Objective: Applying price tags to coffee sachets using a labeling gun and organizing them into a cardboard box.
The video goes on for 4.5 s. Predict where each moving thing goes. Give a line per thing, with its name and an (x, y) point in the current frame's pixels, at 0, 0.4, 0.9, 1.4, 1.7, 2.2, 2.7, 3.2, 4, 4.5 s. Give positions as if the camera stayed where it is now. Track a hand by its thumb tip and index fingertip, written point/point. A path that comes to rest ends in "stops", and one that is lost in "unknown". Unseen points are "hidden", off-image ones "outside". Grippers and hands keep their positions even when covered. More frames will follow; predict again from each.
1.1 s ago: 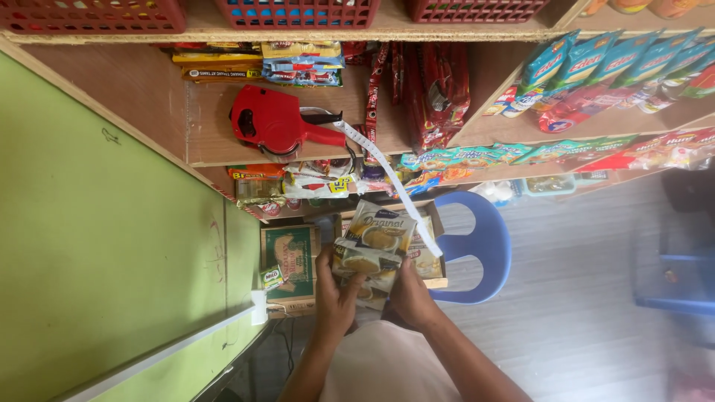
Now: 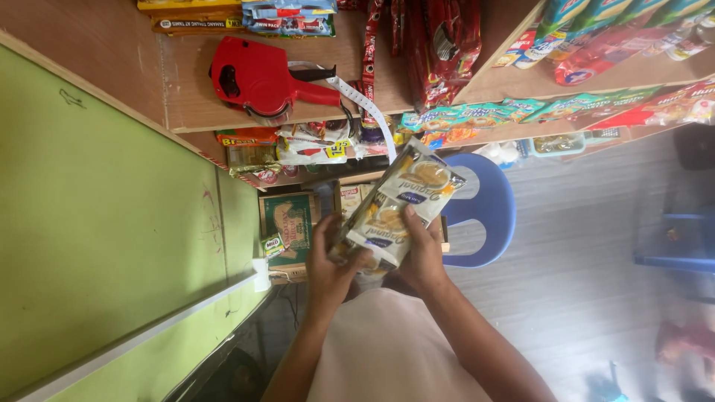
strips of white coffee sachets: (397, 209) (391, 222) (360, 215) (371, 204) (348, 218) (345, 213) (360, 225) (386, 214) (413, 219) (375, 217)
left hand: (370, 250)/(339, 213) (342, 250)/(342, 227) (326, 213)/(306, 184) (306, 207)/(303, 190) (311, 214)/(293, 196) (339, 221)/(287, 191) (355, 223)/(333, 201) (382, 209)/(372, 196) (362, 205)/(369, 197) (367, 216)/(369, 206)
right hand: (407, 208)/(403, 194) (403, 222)/(384, 207) (445, 226)/(428, 187) (415, 231)/(427, 194) (391, 252)/(398, 219) (381, 234)/(387, 207) (374, 223)/(389, 216) (400, 205)/(399, 201) (444, 207)/(442, 201) (394, 210)/(389, 204)

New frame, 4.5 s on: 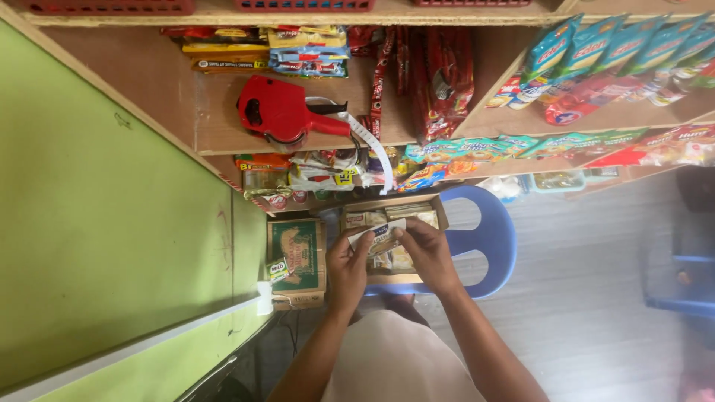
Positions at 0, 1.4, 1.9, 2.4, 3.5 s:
strips of white coffee sachets: (379, 240) (428, 233) (372, 206) (387, 246) (363, 257)
red price labeling gun: (280, 109) (280, 109) (280, 109) (280, 109) (282, 125)
left hand: (371, 238)/(373, 228) (379, 226)/(383, 208) (314, 188)/(314, 177) (362, 235)/(366, 231) (291, 147)/(292, 147)
right hand: (398, 234)/(393, 228) (477, 228)/(460, 203) (436, 242)/(435, 234) (397, 271)/(410, 248) (349, 209)/(347, 190)

